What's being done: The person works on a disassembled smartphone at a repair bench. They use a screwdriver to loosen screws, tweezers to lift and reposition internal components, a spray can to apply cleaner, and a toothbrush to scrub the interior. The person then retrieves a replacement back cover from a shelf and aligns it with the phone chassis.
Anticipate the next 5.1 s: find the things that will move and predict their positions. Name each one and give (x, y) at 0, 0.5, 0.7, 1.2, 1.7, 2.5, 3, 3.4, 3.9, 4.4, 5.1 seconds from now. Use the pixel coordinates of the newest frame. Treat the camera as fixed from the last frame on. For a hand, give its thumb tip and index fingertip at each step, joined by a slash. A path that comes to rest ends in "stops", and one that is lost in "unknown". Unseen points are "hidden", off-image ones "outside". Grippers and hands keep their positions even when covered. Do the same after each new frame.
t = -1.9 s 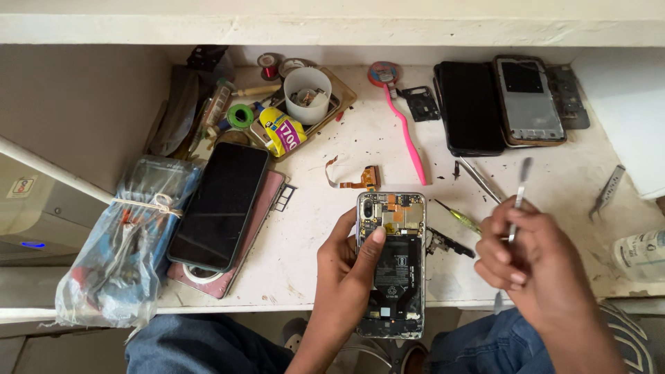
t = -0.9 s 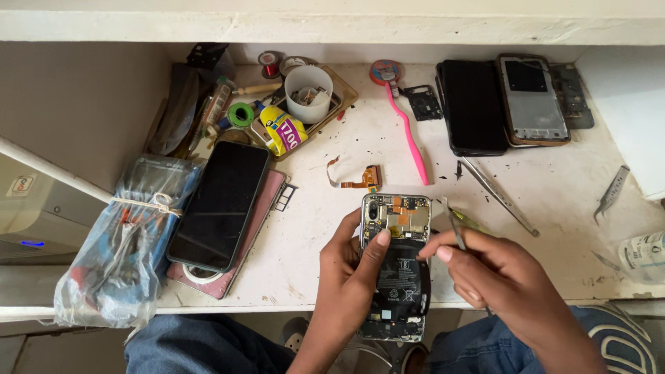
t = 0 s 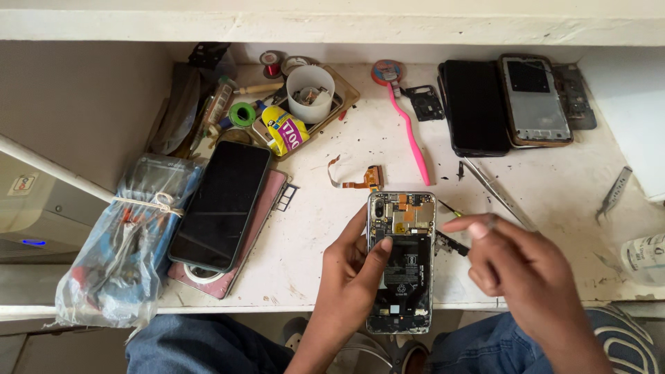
flat metal pry tool: (488, 226) (534, 218) (556, 214) (512, 217) (501, 214) (484, 220) (479, 220) (466, 220) (460, 222) (483, 228) (472, 275)
left hand: (391, 240)/(380, 201) (390, 242)/(380, 204) (389, 241)/(380, 203) (390, 242)/(381, 204) (392, 242)/(383, 203) (393, 248)/(384, 204) (393, 248)/(383, 205) (391, 248)/(379, 205) (394, 248)/(382, 202) (387, 255)/(380, 207) (395, 249)/(391, 212)
right hand: (484, 229)/(451, 231) (473, 219)/(438, 220) (609, 204)/(530, 201) (529, 210)/(495, 211) (516, 204)/(488, 212) (499, 212)/(468, 217) (494, 214)/(466, 218) (484, 213)/(458, 218) (483, 212)/(460, 218) (508, 214)/(482, 227) (472, 244)/(474, 231)

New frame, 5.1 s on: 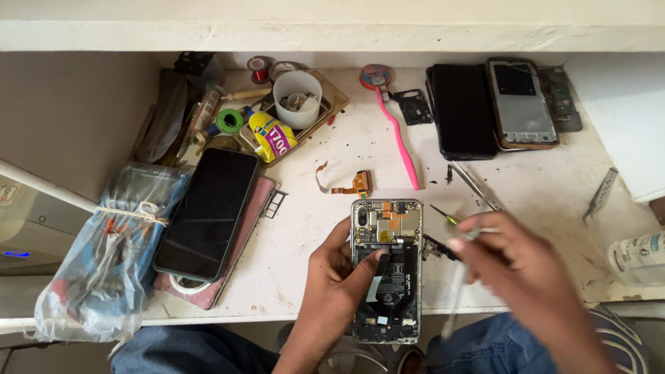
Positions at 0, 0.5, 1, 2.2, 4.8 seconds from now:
flat metal pry tool: (461, 278) (435, 276) hidden (404, 201) (404, 201)
left hand: (383, 255)/(379, 216) (388, 251)/(383, 220) (373, 257)/(379, 228) (381, 254)/(385, 242) (384, 250)/(385, 225)
right hand: (461, 248)/(463, 234) (429, 242)/(433, 227) (405, 258)/(415, 235) (415, 270)/(414, 231) unknown

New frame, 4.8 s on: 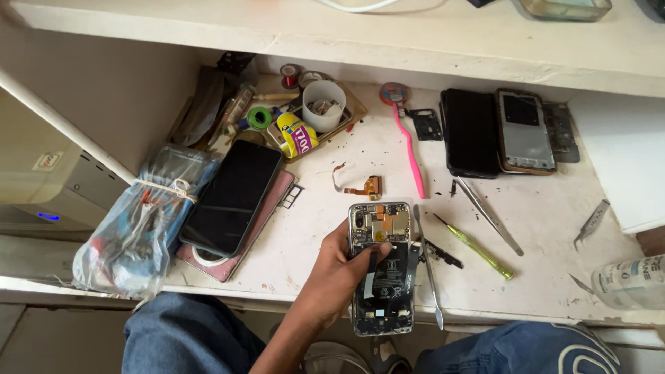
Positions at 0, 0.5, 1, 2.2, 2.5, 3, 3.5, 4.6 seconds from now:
yellow spray can: hidden (427, 333) (417, 317) (411, 320) (407, 322) (398, 315) (397, 314) (425, 287)
left hand: (388, 247)/(390, 226) (387, 251)/(393, 227) (389, 254)/(395, 229) (385, 255)/(393, 227) (389, 254)/(393, 228) (382, 252)/(391, 225) (382, 249)/(390, 221) (377, 257)/(384, 216)

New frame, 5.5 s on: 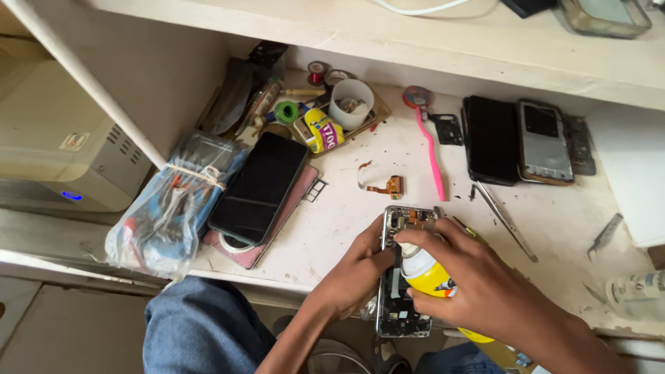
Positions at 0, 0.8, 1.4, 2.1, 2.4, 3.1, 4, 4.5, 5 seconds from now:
opened smartphone with exposed internals: (403, 272) (408, 272) (407, 274) (410, 275) (407, 274) (406, 275) (407, 275) (408, 278) (412, 283)
yellow spray can: (439, 289) (459, 308) (458, 312) (659, 203) (650, 202) stops
pink toothbrush: (431, 150) (431, 150) (431, 150) (431, 150) (431, 150) (438, 126) (466, 268) (476, 270) (466, 268)
left hand: (395, 257)/(406, 214) (406, 249)/(415, 218) (397, 257)/(408, 216) (404, 254)/(414, 222) (404, 253)/(414, 224) (400, 258)/(409, 221) (407, 258)/(419, 228) (403, 260)/(401, 226) (408, 264)/(419, 228)
right hand: (413, 298)/(399, 233) (427, 292)/(442, 230) (428, 298)/(438, 237) outside outside (433, 137)/(445, 129) (478, 280)/(475, 267) (480, 279)/(474, 264) (484, 278)/(477, 263)

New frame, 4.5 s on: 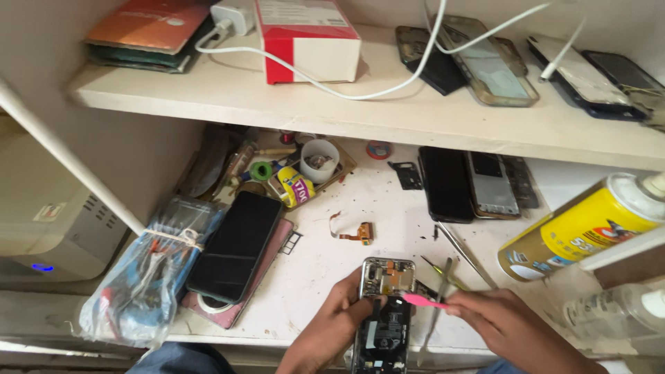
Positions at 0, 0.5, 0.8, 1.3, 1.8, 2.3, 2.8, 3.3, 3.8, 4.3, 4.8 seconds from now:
opened smartphone with exposed internals: (384, 321) (388, 326) (388, 324) (389, 325) (391, 330) stops
pink toothbrush: (447, 306) (437, 305) (437, 306) (412, 305) (429, 302) (441, 318) (440, 311) (442, 324) (425, 331) (425, 350) (433, 325)
left hand: (378, 303)/(374, 270) (382, 307)/(390, 270) (383, 308)/(393, 273) (382, 310)/(392, 273) (388, 314)/(400, 283) (386, 314)/(374, 276) (386, 314)/(376, 276) (389, 311)/(379, 278) (383, 314)/(371, 277) (391, 314)/(395, 287) (391, 312)/(384, 282)
right hand: (451, 315)/(444, 301) (454, 314)/(447, 300) (447, 312)/(438, 298) (432, 308)/(421, 298) (443, 314)/(429, 300) (444, 325)/(439, 312) (446, 317)/(437, 300) (445, 331)/(441, 324) (430, 341)/(412, 319) (432, 358)/(415, 340) (442, 338)/(431, 320)

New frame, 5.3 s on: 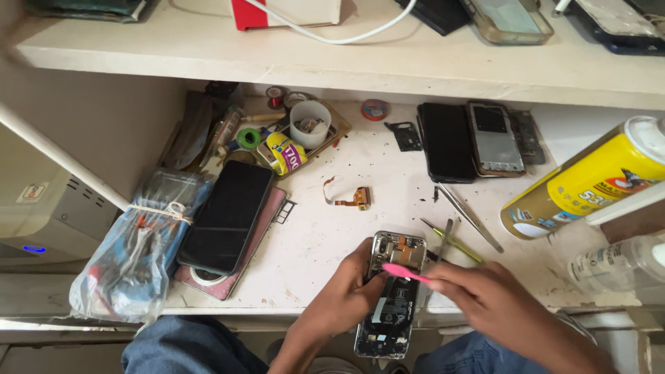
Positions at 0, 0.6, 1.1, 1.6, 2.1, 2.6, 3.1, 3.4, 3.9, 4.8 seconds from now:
pink toothbrush: (427, 279) (428, 287) (426, 286) (450, 290) (467, 293) (509, 246) (411, 170) (380, 175) stops
left hand: (382, 278)/(372, 241) (386, 281)/(398, 247) (383, 283)/(386, 249) (389, 275)/(387, 246) (390, 275)/(383, 243) (392, 274)/(386, 246) (392, 279)/(390, 248) (390, 281)/(388, 251) (389, 272)/(400, 249) (378, 287)/(399, 258)
right hand: (432, 287)/(427, 276) (434, 292)/(427, 284) (436, 291)/(429, 284) (458, 299)/(454, 291) (464, 298)/(459, 291) (509, 272)/(498, 252) (422, 194)/(416, 163) (411, 205)/(392, 172) (427, 265)/(426, 234) (406, 280)/(423, 238)

